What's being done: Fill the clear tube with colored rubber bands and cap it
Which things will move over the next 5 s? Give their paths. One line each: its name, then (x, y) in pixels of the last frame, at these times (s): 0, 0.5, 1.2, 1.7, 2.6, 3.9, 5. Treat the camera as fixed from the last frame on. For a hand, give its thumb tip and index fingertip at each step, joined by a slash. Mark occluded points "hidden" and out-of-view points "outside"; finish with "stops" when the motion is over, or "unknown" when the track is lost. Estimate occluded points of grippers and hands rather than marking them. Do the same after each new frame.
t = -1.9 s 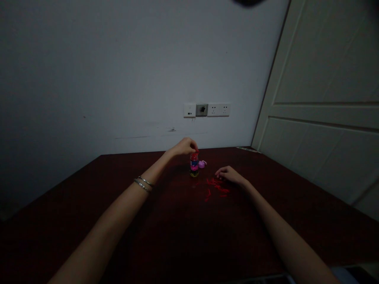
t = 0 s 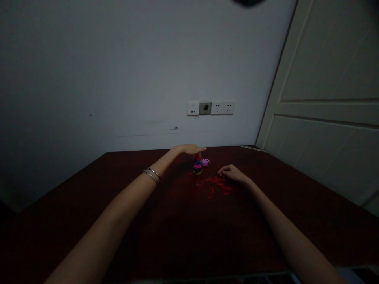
bunch of red rubber bands: hidden hidden hidden hidden (209, 189) (201, 153) hidden
left hand: (206, 150)/(200, 159) (201, 145)/(198, 152) (192, 177)/(194, 175) (197, 185)/(201, 184) (204, 189)/(207, 189) (198, 153)/(200, 155) (209, 152)/(198, 162)
right hand: (222, 173)/(218, 175) (221, 173)/(217, 173) (214, 178)/(211, 178) (215, 178)/(211, 179) (213, 183)/(211, 184) (216, 179)/(214, 180) (216, 178)/(213, 180)

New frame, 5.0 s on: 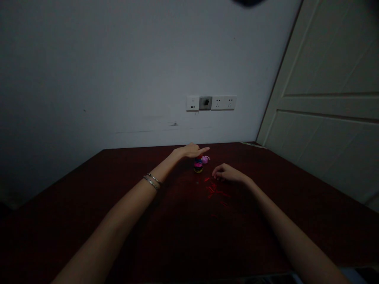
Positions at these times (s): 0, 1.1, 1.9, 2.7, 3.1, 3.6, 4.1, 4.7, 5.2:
bunch of red rubber bands: hidden hidden hidden (210, 188) (207, 187) (198, 145) (199, 151) (198, 152) hidden
left hand: (209, 149)/(198, 159) (196, 147)/(197, 149) (198, 184)/(199, 185) (208, 191)/(206, 188) (201, 188)/(204, 188) (196, 146)/(198, 146) (198, 149)/(198, 152) (180, 152)/(183, 158) (180, 156)/(183, 163)
right hand: (216, 176)/(213, 178) (213, 176)/(207, 176) (214, 180)/(210, 182) (216, 187)/(209, 187) (215, 190)/(210, 189) (214, 191)/(210, 189) (214, 191)/(209, 189) (214, 189)/(211, 189) (211, 182)/(209, 185)

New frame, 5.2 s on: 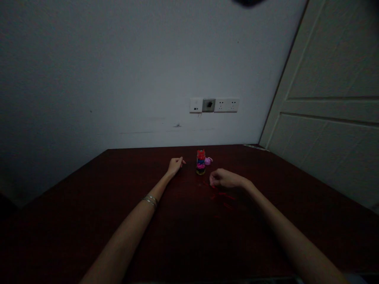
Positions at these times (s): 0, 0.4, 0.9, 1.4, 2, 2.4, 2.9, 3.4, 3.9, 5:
bunch of red rubber bands: (213, 187) (201, 152) (202, 152) (201, 155) hidden hidden hidden hidden hidden hidden
left hand: (183, 157)/(185, 164) (182, 157)/(185, 164) (182, 158)/(185, 164) (183, 158)/(185, 165) (183, 158)/(185, 165) (183, 158)/(185, 165) (185, 159)/(186, 166) (186, 160)/(184, 168) (216, 217)/(215, 211) (204, 185)/(205, 183)
right hand: (214, 183)/(212, 186) (203, 150)/(202, 152) (202, 145)/(203, 152) (196, 149)/(199, 157) (192, 146)/(202, 155) (201, 138)/(207, 149) (224, 184)/(221, 184) (224, 198)/(220, 195) (228, 204)/(219, 194) (218, 175)/(211, 172)

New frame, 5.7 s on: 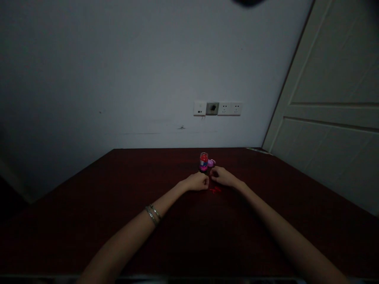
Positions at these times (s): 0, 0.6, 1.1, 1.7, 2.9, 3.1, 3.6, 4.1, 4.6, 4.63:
bunch of red rubber bands: (215, 190) (215, 190) (216, 189) (211, 188) (211, 157) (205, 147) (204, 152) stops
left hand: (206, 187)/(207, 188) (207, 189)/(209, 189) (214, 194)/(211, 190) (204, 182)/(206, 185) (193, 166)/(196, 174) stops
right hand: (214, 177)/(211, 177) (221, 181)/(216, 181) (220, 191)/(215, 189) (213, 193)/(210, 189) (212, 158)/(210, 158) (207, 147)/(206, 147) (204, 150)/(204, 150) (205, 152)/(205, 153) (207, 147)/(206, 153) (207, 147)/(206, 153)

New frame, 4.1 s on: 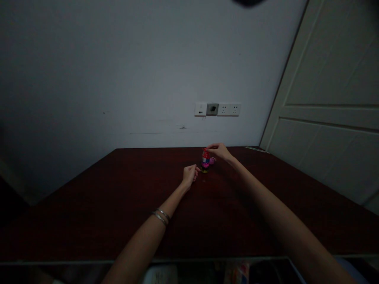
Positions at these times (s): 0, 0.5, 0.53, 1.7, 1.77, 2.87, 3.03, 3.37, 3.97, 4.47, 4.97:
left hand: (196, 165)/(199, 171) (196, 164)/(199, 171) (196, 164)/(199, 171) (211, 165)/(209, 163) stops
right hand: (207, 150)/(206, 151) (208, 145)/(207, 151) (208, 145)/(207, 151) (206, 147)/(208, 157) (205, 148)/(208, 157) (213, 159)/(210, 155) (214, 158)/(209, 155) (213, 142)/(211, 149) (203, 150)/(207, 158) (210, 144)/(210, 153) (205, 150)/(208, 160)

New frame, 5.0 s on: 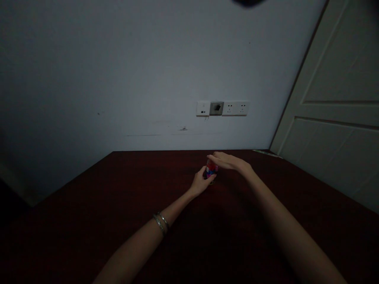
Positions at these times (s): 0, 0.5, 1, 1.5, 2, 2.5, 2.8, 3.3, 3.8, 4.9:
pink cap with loop: (217, 167) (217, 167) (217, 167) (217, 167) (219, 151) (209, 160) stops
right hand: (207, 157)/(210, 169) (210, 153)/(214, 164) (214, 148)/(213, 154) (214, 170)/(214, 166) (219, 154)/(216, 149) (211, 164)/(203, 158) (210, 164)/(205, 158) (211, 166)/(202, 156) (209, 170)/(199, 153) (207, 160)/(203, 151)

